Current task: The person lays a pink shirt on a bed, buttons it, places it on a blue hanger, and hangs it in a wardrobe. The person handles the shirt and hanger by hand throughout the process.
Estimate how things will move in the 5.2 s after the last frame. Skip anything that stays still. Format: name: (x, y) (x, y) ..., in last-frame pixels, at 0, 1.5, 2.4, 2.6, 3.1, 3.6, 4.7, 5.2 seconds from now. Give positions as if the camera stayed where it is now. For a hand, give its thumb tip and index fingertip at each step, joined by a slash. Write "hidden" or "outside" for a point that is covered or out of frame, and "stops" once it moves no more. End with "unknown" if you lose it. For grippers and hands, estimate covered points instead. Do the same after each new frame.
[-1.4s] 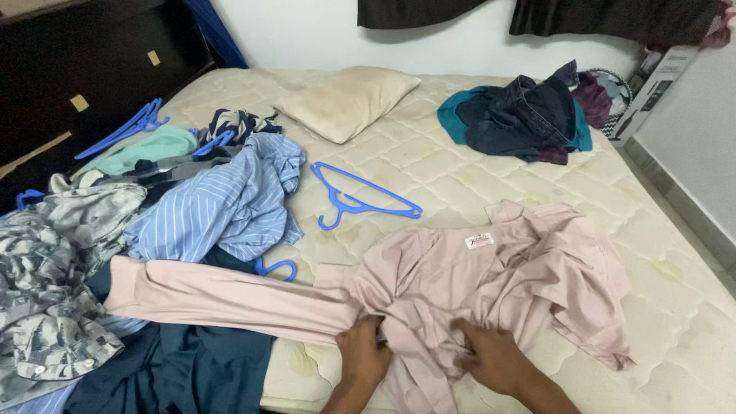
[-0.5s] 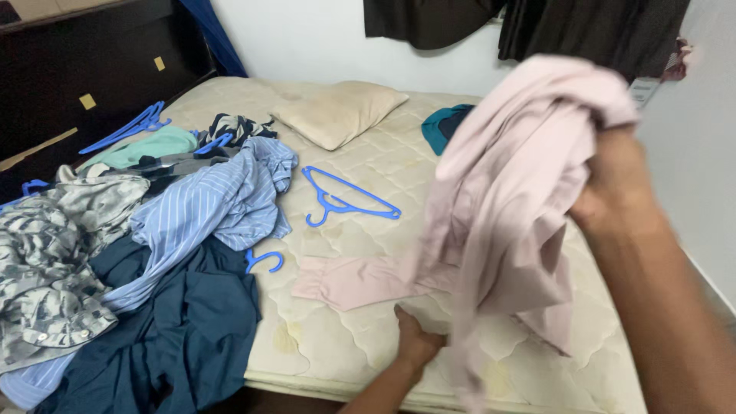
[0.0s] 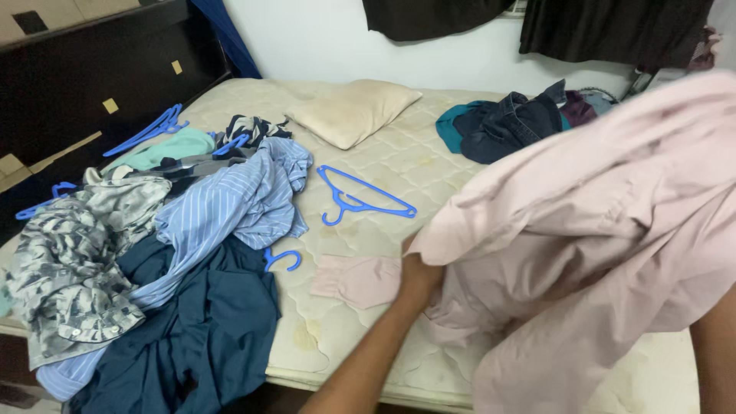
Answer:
pink button-up shirt: (575, 247) (511, 320) (418, 326) (434, 325) (466, 301) (473, 303) (394, 276) (440, 328)
left hand: (447, 241)/(444, 226) (443, 233)/(458, 238) (420, 138)/(412, 163) (393, 233)/(392, 181) (346, 175)/(352, 179) (365, 169)/(377, 180) (378, 99)/(347, 68) (284, 272)/(313, 220)
right hand: (635, 182)/(669, 147) (578, 175)/(537, 183) (428, 261)/(420, 216) (502, 249)/(476, 230) (638, 168)/(629, 150) (633, 156)/(625, 147) (456, 289)/(457, 271) (620, 171)/(623, 172)

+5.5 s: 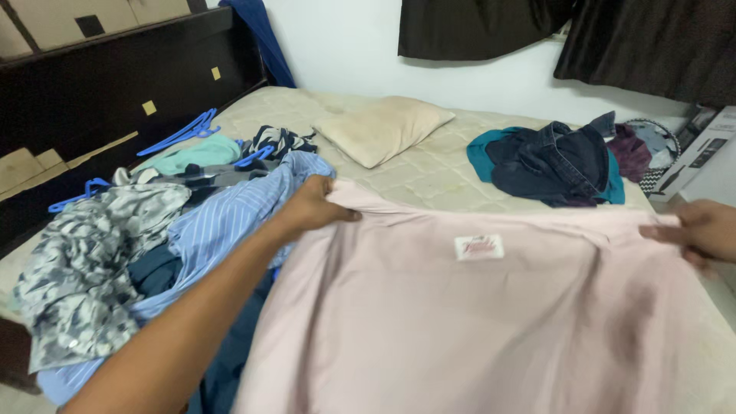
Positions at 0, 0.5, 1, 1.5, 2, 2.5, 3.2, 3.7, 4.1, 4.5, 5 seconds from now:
pink button-up shirt: (466, 322) (455, 313) (465, 315) (489, 309) (492, 325) (488, 331) (493, 345) (483, 329) (480, 315) (470, 317) (467, 303)
blue plastic hanger: (379, 217) (379, 217) (379, 217) (379, 217) (379, 217) (379, 217) (379, 217) (379, 217) (379, 217) (372, 218) (370, 180)
left hand: (358, 216)/(342, 192) (383, 256)/(369, 232) (347, 348)/(335, 343) (483, 357)/(504, 340) (339, 317)/(344, 297) (409, 340)/(428, 319) (492, 357)/(498, 345) (444, 379)/(442, 358) (378, 306)/(364, 272) (373, 324)/(356, 258) (374, 323)/(358, 258)
right hand: (631, 219)/(638, 232) (495, 259)/(506, 243) (515, 353)/(530, 330) (580, 360)/(596, 363) (482, 385)/(494, 344) (603, 371)/(624, 360) (534, 350)/(536, 346) (552, 410)/(552, 395) (514, 344)/(522, 335) (393, 243)/(384, 230) (394, 194)/(390, 182)

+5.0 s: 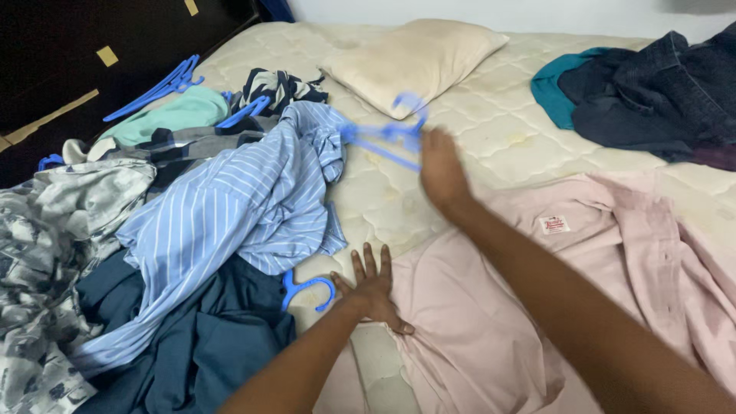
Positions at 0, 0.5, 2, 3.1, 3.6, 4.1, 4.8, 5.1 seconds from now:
pink button-up shirt: (546, 310) (574, 328) (529, 298) (510, 309) (506, 310) (507, 327) outside (519, 379)
blue plastic hanger: (393, 135) outside (506, 200) stops
left hand: (409, 339)/(380, 246) (458, 235)/(437, 212) (465, 228)/(459, 205) (467, 277)/(467, 253) (460, 258)/(460, 255) outside/(415, 377) outside outside
right hand: (428, 153)/(422, 135) outside (545, 174)/(552, 170) (528, 247)/(527, 247) (532, 244)/(523, 253) (589, 321)/(614, 285) outside outside

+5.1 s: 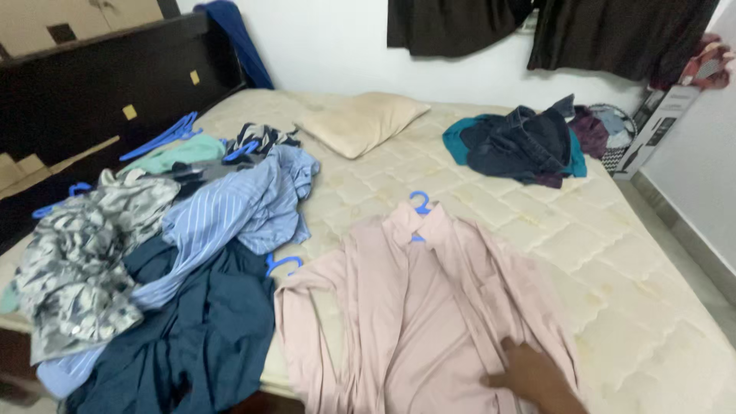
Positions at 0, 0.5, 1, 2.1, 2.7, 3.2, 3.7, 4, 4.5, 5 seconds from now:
pink button-up shirt: (431, 316) (431, 296) (427, 297) (426, 291) (423, 296) (424, 296) (425, 304) (425, 298) stops
left hand: (372, 401)/(373, 383) (397, 265)/(400, 265) (409, 252)/(412, 248) (416, 250)/(416, 251) (422, 253)/(422, 251) (421, 251)/(423, 252) (421, 255)/(422, 255) (419, 255)/(419, 255) (418, 255)/(418, 253) (414, 258)/(409, 252)
right hand: (487, 380)/(507, 341) (458, 273)/(458, 270) (450, 256)/(445, 244) (435, 249)/(435, 247) (433, 250)/(436, 250) (427, 250)/(429, 248) (427, 252)/(429, 250) (426, 252)/(426, 252) (426, 255)/(424, 253) (421, 256)/(421, 253)

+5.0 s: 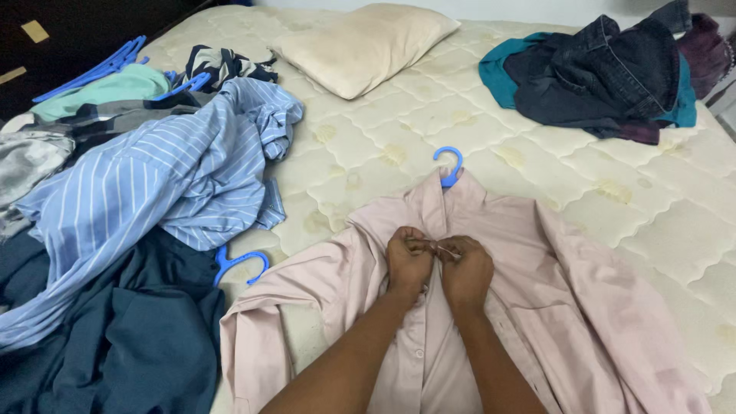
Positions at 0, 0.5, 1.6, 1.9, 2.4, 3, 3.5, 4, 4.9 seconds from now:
pink button-up shirt: (443, 305) (443, 305) (447, 321) (444, 313) (450, 311) (459, 324) (459, 328) (453, 331) (459, 341)
left hand: (431, 246)/(423, 236) (430, 249)/(409, 231) (429, 253)/(408, 234) (430, 247)/(409, 234) (441, 256)/(418, 236) (431, 287)/(435, 262) (431, 275)/(433, 276) (440, 282)/(441, 283) (442, 279)/(444, 280)
right hand: (443, 248)/(442, 243) (443, 253)/(443, 247) (443, 253)/(440, 249) (444, 245)/(442, 247) (457, 256)/(460, 246) (467, 272)/(461, 272) (458, 281)/(456, 280) (451, 280)/(457, 271) (449, 291)/(452, 286)

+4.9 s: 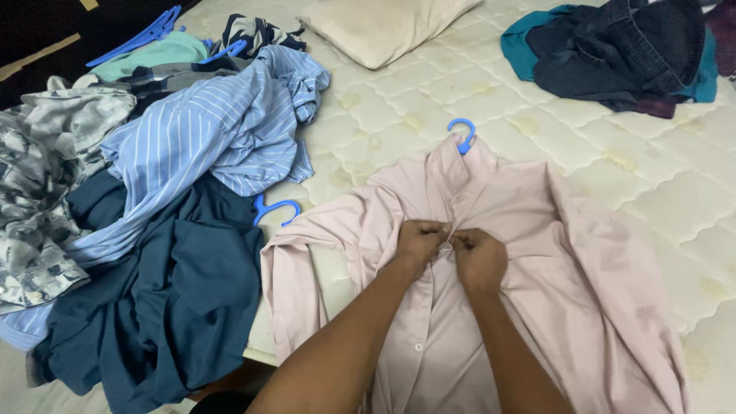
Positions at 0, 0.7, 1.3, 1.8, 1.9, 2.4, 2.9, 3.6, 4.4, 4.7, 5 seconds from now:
pink button-up shirt: (460, 282) (458, 276) (456, 278) (462, 291) (466, 292) (464, 282) (464, 277) (469, 308) (470, 318) (464, 326) (459, 324)
left hand: (448, 230)/(450, 231) (456, 232)/(427, 221) (445, 234)/(424, 219) (445, 240)/(422, 225) (447, 237)/(421, 223) (448, 235)/(428, 221) (457, 233)/(432, 216) (433, 321)/(439, 317) (408, 371)/(396, 350) (389, 380)/(388, 357) outside/(446, 407)
right hand: (454, 239)/(457, 235) (460, 239)/(459, 236) (457, 237)/(453, 236) (451, 246)/(451, 248) (453, 246)/(454, 248) (462, 240)/(463, 241) (456, 239)/(467, 243) (476, 301)/(486, 288) (460, 406)/(488, 334) (486, 410)/(486, 346) (443, 400)/(449, 375)

